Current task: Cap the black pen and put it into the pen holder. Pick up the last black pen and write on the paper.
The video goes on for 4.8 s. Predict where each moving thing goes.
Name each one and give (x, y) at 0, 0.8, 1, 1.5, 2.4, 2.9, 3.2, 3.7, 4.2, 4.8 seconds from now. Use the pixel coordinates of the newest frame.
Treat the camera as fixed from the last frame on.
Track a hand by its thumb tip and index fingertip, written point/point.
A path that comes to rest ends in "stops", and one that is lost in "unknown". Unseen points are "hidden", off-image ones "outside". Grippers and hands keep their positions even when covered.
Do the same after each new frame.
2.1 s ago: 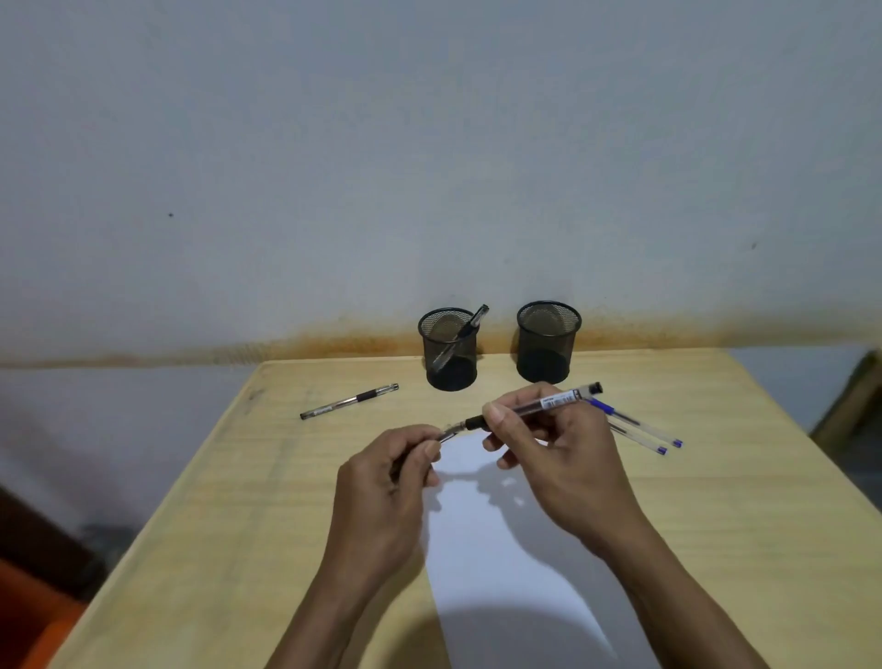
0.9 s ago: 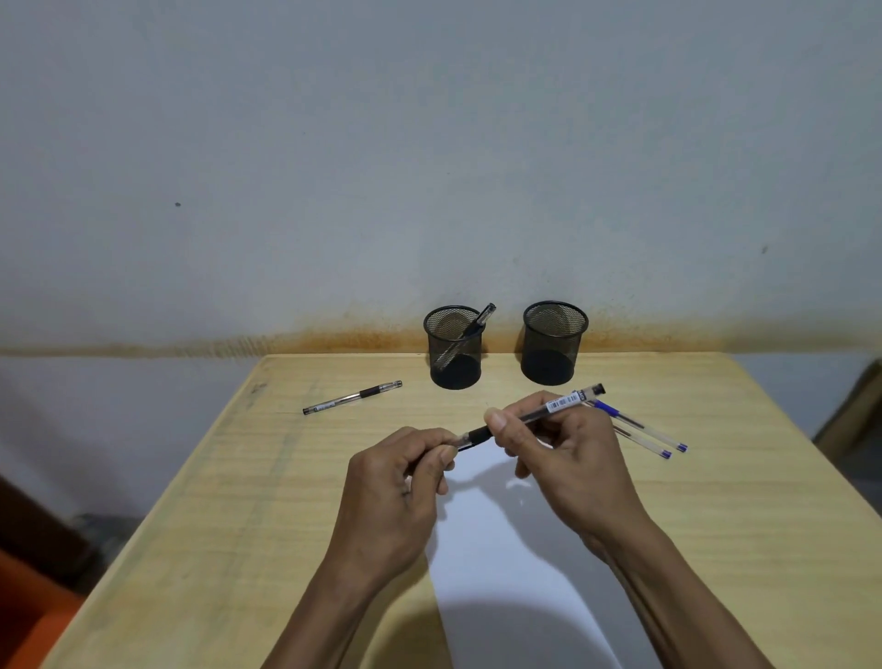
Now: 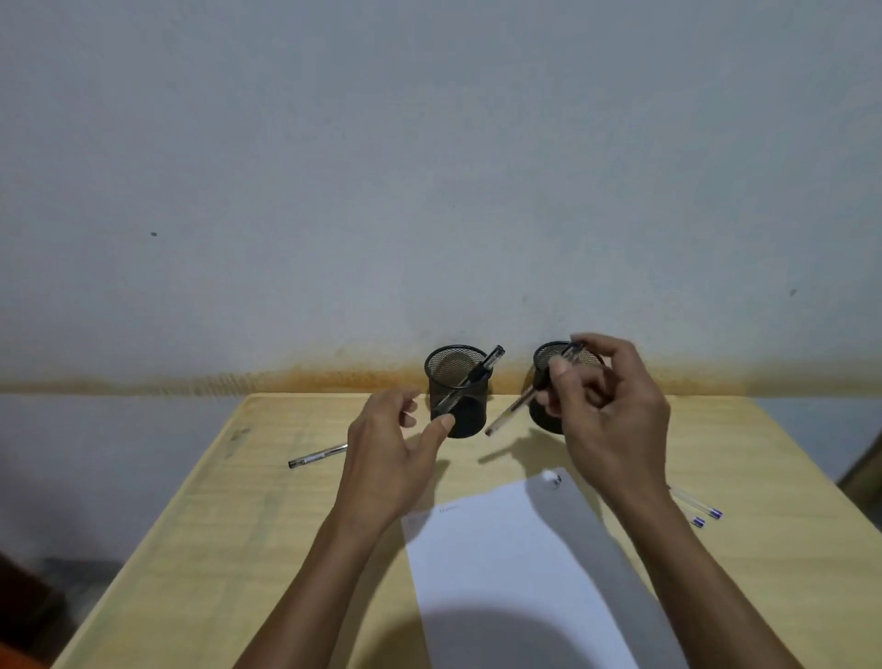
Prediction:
black pen: (532, 392) (474, 381) stops
black pen: (339, 448) (339, 448) (339, 448) (339, 448) (353, 443) (551, 531) (577, 572) (667, 464) (583, 519) (528, 482)
black pen cap: (569, 355) (496, 354) stops
black pen cap: hidden hidden hidden hidden hidden (486, 568) (506, 604) (361, 549) (402, 481) (393, 476)
left hand: (446, 418)/(421, 389) (458, 379)/(428, 350) (458, 380)/(428, 350) (461, 382)/(445, 355) (354, 538)/(340, 514) (486, 566)/(490, 539) (517, 610)/(517, 601) (353, 561)/(359, 554) (391, 471)/(398, 473) (443, 525)/(435, 510)
right hand: (559, 361)/(574, 345) (496, 350)/(500, 352) (494, 352)/(501, 351) (484, 375)/(485, 372) (379, 451)/(365, 433) (503, 547)/(520, 543) (547, 556)/(541, 575) (637, 443)/(630, 461) (539, 518)/(550, 518) (482, 502)/(484, 490)

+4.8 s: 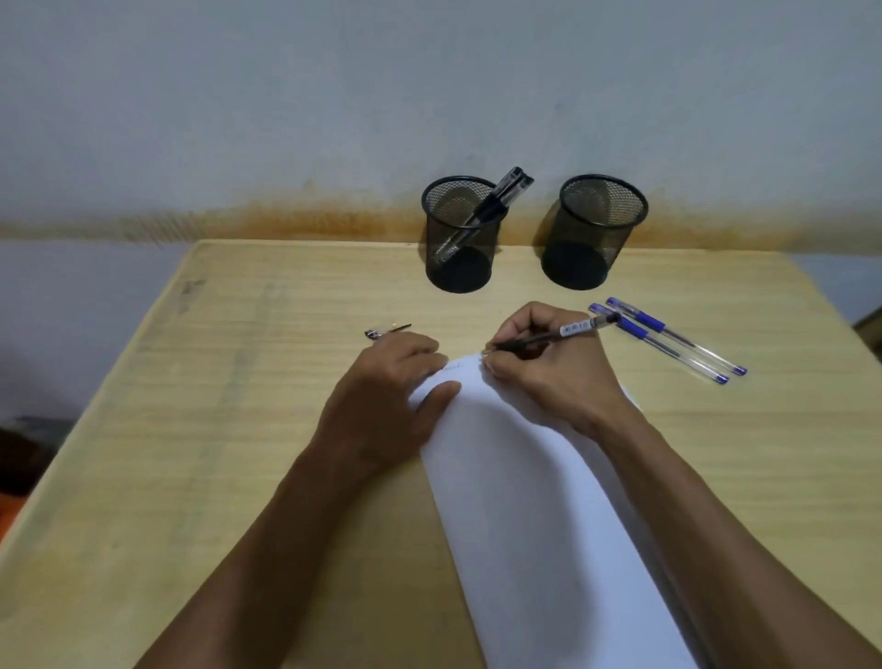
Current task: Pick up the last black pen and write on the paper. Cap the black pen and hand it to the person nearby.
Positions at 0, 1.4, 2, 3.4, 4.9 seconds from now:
black pen: (551, 335) (544, 343) (578, 336) (635, 395) outside
black pen cap: (387, 331) (387, 331) (389, 330) (466, 402) outside
left hand: (447, 381)/(437, 367) (449, 383)/(438, 357) (389, 330)/(381, 321) (460, 408)/(466, 393) (824, 492)/(805, 426)
right hand: (493, 357)/(496, 345) (486, 358)/(501, 360) (513, 334)/(521, 334) (562, 377)/(560, 376) outside

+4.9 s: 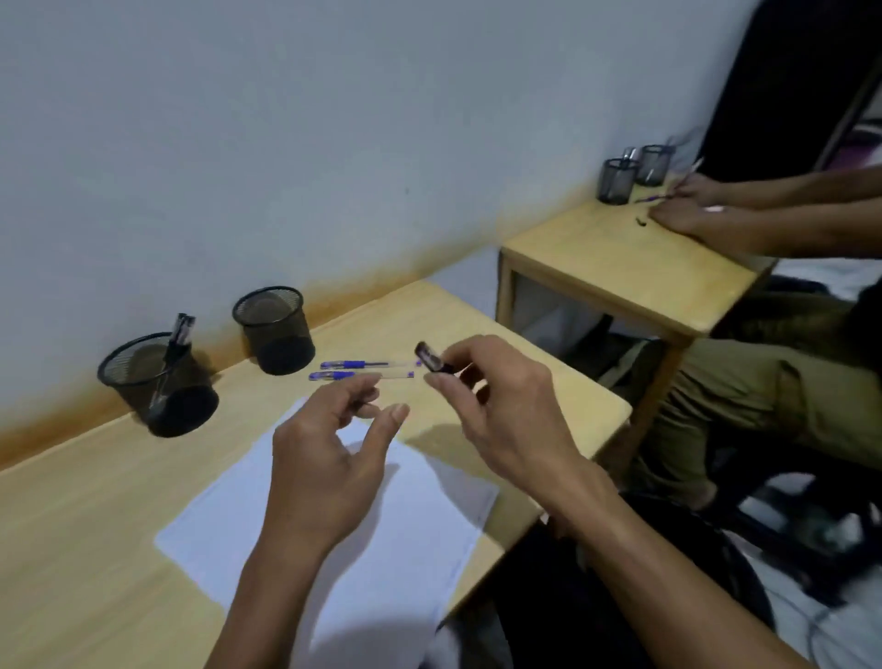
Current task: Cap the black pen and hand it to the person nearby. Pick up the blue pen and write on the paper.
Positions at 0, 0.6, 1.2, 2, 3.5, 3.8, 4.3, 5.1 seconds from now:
black pen: (441, 364) (747, 435) hidden hidden hidden hidden hidden hidden
blue pen: (361, 375) (361, 375) (361, 375) (361, 375) (298, 412) (311, 368) (275, 348) (268, 372)
blue pen cap: (322, 375) (322, 375) (322, 375) (322, 375) (233, 441) (264, 426) (222, 422) (116, 521)
left hand: (401, 411)/(383, 383) (539, 432)/(511, 403) (540, 431)/(510, 402) (492, 413)/(476, 392) (233, 448)/(212, 425) (269, 426)/(267, 418) (201, 439)/(206, 435) (88, 529)/(109, 543)
right hand: (438, 373)/(447, 366) (730, 429)/(733, 440) (694, 460)/(741, 473) (554, 323)/(553, 318) (302, 408)/(312, 391) (289, 382)/(289, 381) (255, 349)/(259, 359) (232, 387)/(243, 381)

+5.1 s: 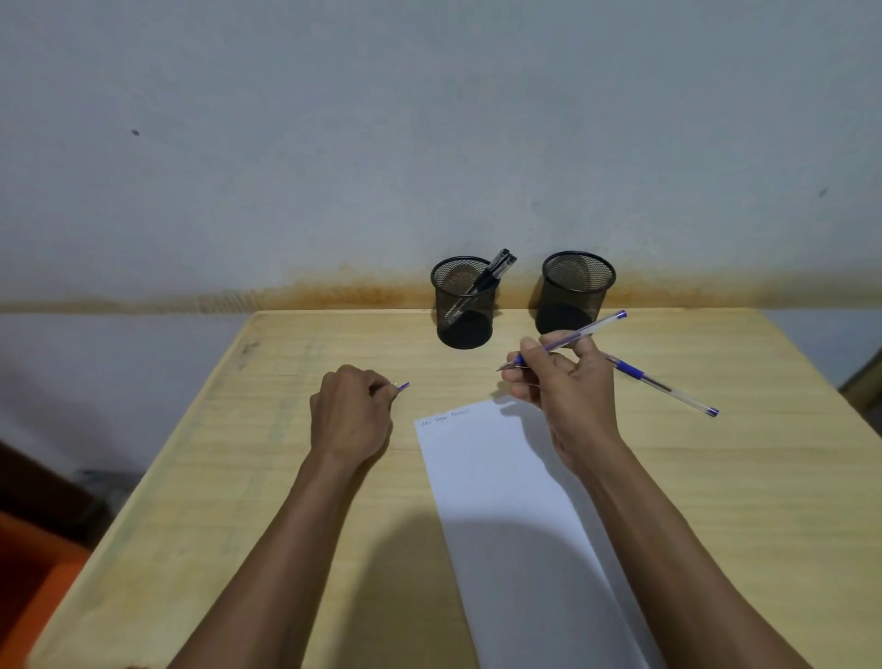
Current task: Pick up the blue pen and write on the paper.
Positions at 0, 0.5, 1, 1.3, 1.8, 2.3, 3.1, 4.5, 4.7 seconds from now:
blue pen: (562, 342) (563, 358) (533, 393) (538, 393) (538, 394) (540, 393) (546, 393) (552, 391) (555, 388)
left hand: (384, 385)/(390, 403) (441, 421)/(438, 404) (452, 436)/(443, 421) (454, 435)/(443, 416) stops
right hand: (527, 340)/(538, 339) (503, 367)/(517, 363) (484, 409)/(489, 400) (486, 406)/(495, 403) (486, 406)/(503, 406) (485, 403)/(502, 407) (491, 403)/(507, 406) stops

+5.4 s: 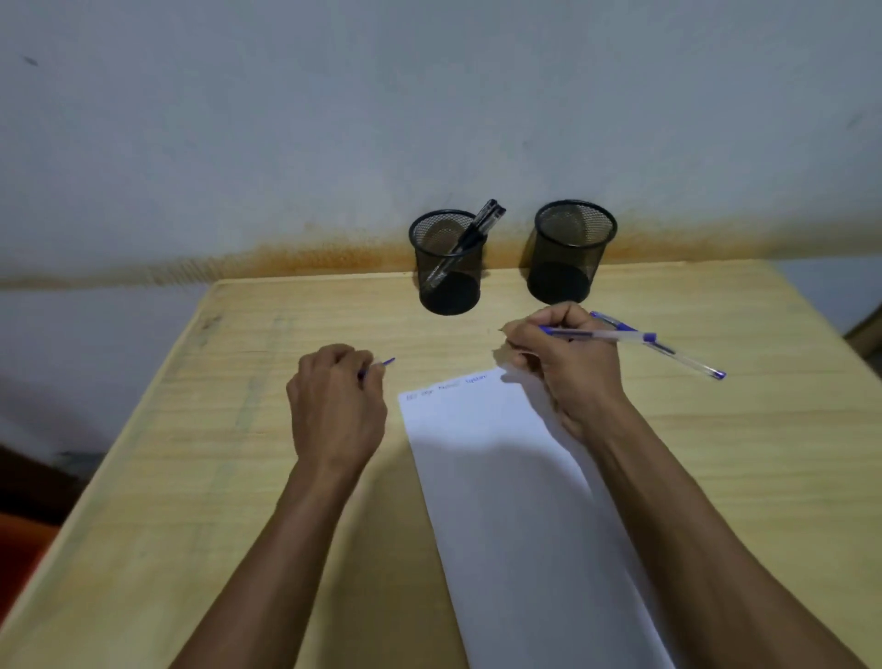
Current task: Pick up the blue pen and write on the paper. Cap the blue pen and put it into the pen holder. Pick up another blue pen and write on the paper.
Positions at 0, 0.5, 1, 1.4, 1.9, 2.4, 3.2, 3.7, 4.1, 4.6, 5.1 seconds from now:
blue pen: (579, 334) (621, 382) (614, 413) (604, 437) (558, 426) (691, 191) (585, 239) stops
blue pen: (659, 346) (659, 346) (659, 346) (659, 346) (659, 346) (659, 346) (659, 346) (648, 336) (617, 370) (578, 393) (571, 352)
blue pen cap: (378, 364) (458, 392) (513, 448) (514, 469) (544, 429) (756, 149) (619, 207) stops
blue pen cap: (604, 319) (604, 319) (604, 319) (604, 319) (604, 319) (604, 319) (604, 319) (604, 321) (553, 359) (489, 418) (478, 393)
left hand: (372, 366)/(372, 365) (449, 395)/(455, 384) (504, 458)/(514, 442) (517, 474)/(527, 466) (537, 427)/(559, 414) (587, 278)/(555, 247) (608, 232)/(552, 212) (600, 264)/(523, 220) (557, 358)/(561, 347) (501, 426)/(515, 421) (458, 414)/(466, 414)
right hand: (507, 331)/(524, 320) (557, 392)/(565, 370) (568, 424)/(566, 434) (560, 444)/(560, 460) (549, 436)/(541, 419) (737, 154)/(734, 167) (617, 203)/(620, 212) (635, 322)/(637, 328) (594, 363)/(602, 370) (545, 396)/(538, 401) (548, 341)/(548, 359)

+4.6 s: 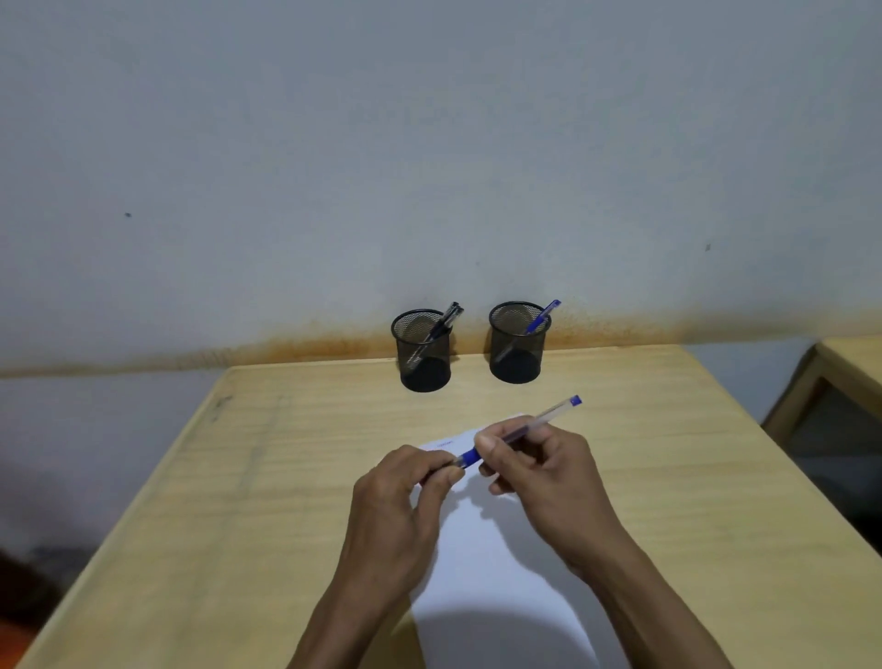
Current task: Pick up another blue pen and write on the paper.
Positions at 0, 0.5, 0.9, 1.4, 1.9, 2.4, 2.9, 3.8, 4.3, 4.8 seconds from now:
blue pen: (507, 439) (505, 410) (560, 401) (558, 429) (551, 429) (510, 411) (514, 421) stops
blue pen cap: (448, 466) (440, 447) (370, 425) (407, 422) stops
left hand: (452, 466)/(461, 461) (419, 457)/(426, 458) (360, 432)/(368, 445) (398, 414)/(403, 420) (427, 455)/(412, 426) (439, 480)/(421, 456) stops
right hand: (482, 440)/(477, 445) (487, 402)/(488, 416) (532, 391)/(527, 403) (532, 420)/(526, 433) (511, 421)/(516, 427) (469, 431)/(472, 423) (464, 437)/(474, 433) (466, 437)/(480, 436) stops

